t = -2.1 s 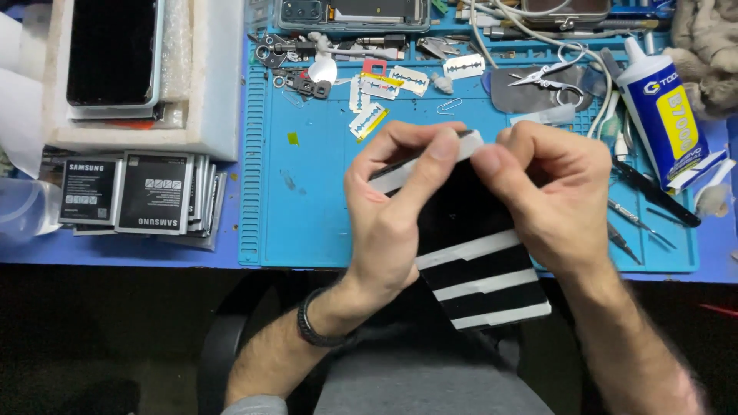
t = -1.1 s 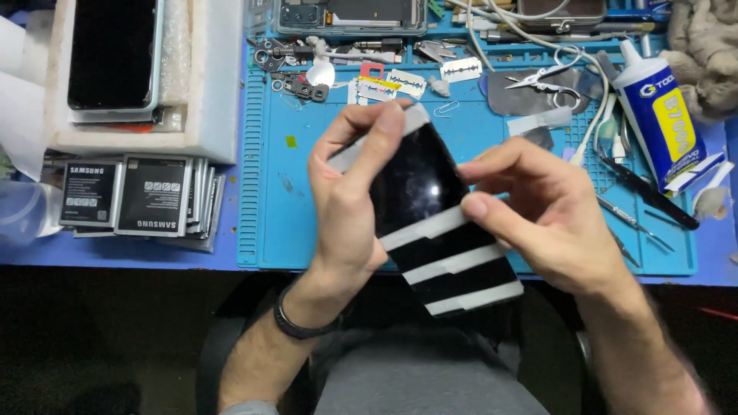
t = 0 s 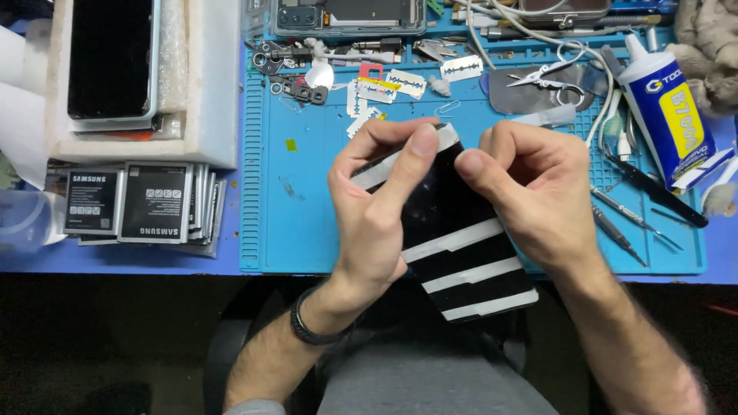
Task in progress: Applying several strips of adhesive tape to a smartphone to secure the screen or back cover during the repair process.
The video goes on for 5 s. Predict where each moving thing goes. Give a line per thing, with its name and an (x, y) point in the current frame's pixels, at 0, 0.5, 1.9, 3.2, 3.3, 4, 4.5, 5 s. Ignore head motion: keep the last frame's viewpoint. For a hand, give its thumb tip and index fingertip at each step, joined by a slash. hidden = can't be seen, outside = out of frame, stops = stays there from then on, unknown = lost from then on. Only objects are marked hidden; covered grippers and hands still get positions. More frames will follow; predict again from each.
black smartphone with white tape strips: (447, 219) (446, 216) (429, 212) (400, 207) (404, 211) (410, 199) (422, 205) (452, 236)
left hand: (425, 137)/(429, 140) (425, 138)/(426, 136) (398, 131)/(398, 131) (378, 112)/(387, 113) (379, 115)/(388, 115) (395, 122)/(397, 117) (409, 121)/(413, 119) (442, 147)/(445, 145)
right hand: (455, 155)/(502, 194) (462, 150)/(505, 187) (461, 179)/(469, 182) unknown

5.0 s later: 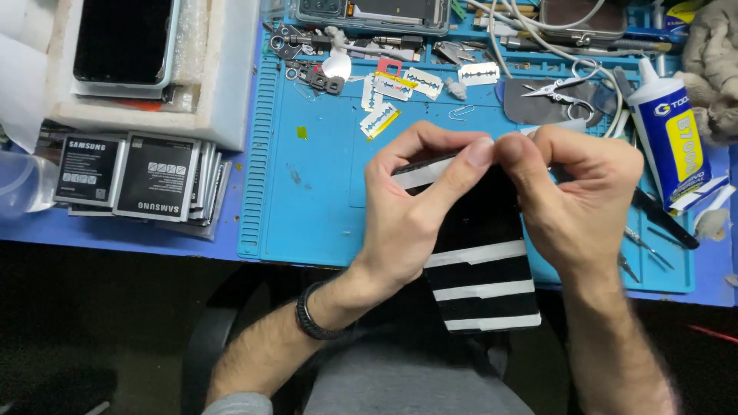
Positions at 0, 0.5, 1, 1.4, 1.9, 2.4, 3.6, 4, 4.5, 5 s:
black smartphone with white tape strips: (475, 236) (464, 222) (448, 211) (450, 210) (447, 210) (466, 217) (483, 202) (478, 206) (467, 202) (444, 212)
left hand: (479, 146)/(479, 145) (462, 133)/(459, 131) (441, 117)/(443, 121) (439, 119)/(440, 123) (427, 118)/(431, 126) (457, 130)/(457, 128) (500, 178)/(506, 125) (532, 189)/(529, 163) (518, 201)/(484, 178) (501, 221)/(458, 196)
right hand: (502, 140)/(532, 200) (487, 165)/(507, 173) (483, 197)/(489, 168) (485, 191)/(492, 172) (486, 207)/(486, 171) (479, 173)/(508, 181) (545, 169)/(552, 167) (560, 213)/(558, 153) (529, 170)/(549, 171) (483, 172)/(558, 191)

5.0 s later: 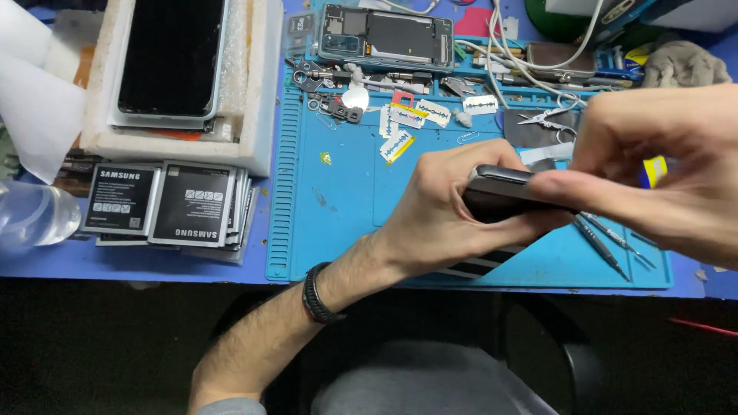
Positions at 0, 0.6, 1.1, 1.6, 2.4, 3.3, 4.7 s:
left hand: (561, 220)/(518, 202) (560, 221)/(515, 203) (556, 215)/(517, 196) (562, 206)/(512, 192) (559, 196)/(513, 182) (554, 183)/(507, 174) (553, 187)/(501, 175)
right hand: (535, 182)/(599, 195) (526, 179)/(587, 193) (538, 178)/(583, 189) (557, 158)/(577, 175) (589, 136)/(564, 156) (569, 149)/(554, 149) (540, 157)/(552, 152)

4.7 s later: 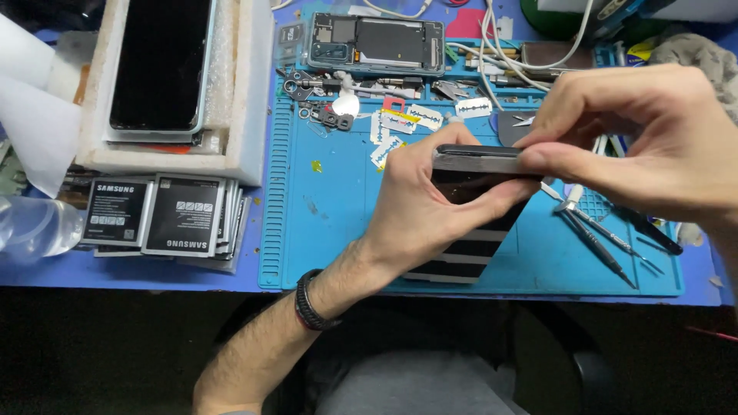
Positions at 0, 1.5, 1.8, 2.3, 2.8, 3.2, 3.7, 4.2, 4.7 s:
left hand: (530, 192)/(478, 180) (532, 197)/(483, 183) (529, 196)/(486, 182) (529, 197)/(486, 182) (527, 192)/(485, 176) (520, 192)/(464, 190) (517, 198)/(459, 198) (524, 204)/(471, 201) (528, 206)/(482, 202)
right hand: (520, 161)/(533, 155) (554, 168)/(542, 154) (480, 162)/(551, 159) (473, 162)/(545, 159) (558, 162)/(541, 136) (431, 152)/(556, 144) (426, 157)/(543, 137) (446, 173)/(548, 158) (468, 164)/(487, 161)

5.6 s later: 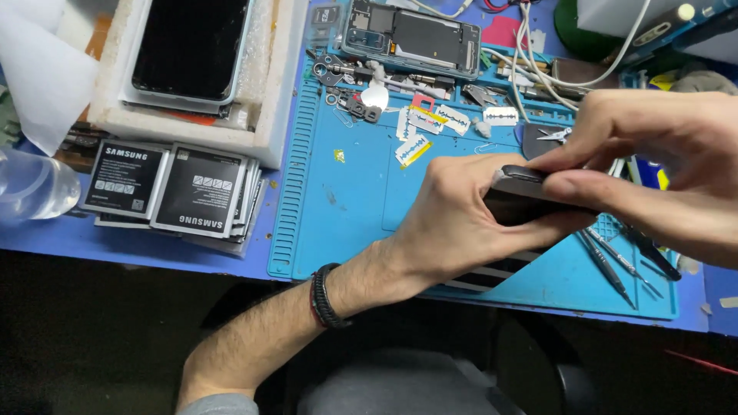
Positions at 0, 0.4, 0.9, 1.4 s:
right hand: (542, 180)/(545, 174) (496, 176)/(569, 183) (487, 174)/(566, 180) (492, 168)/(567, 181)

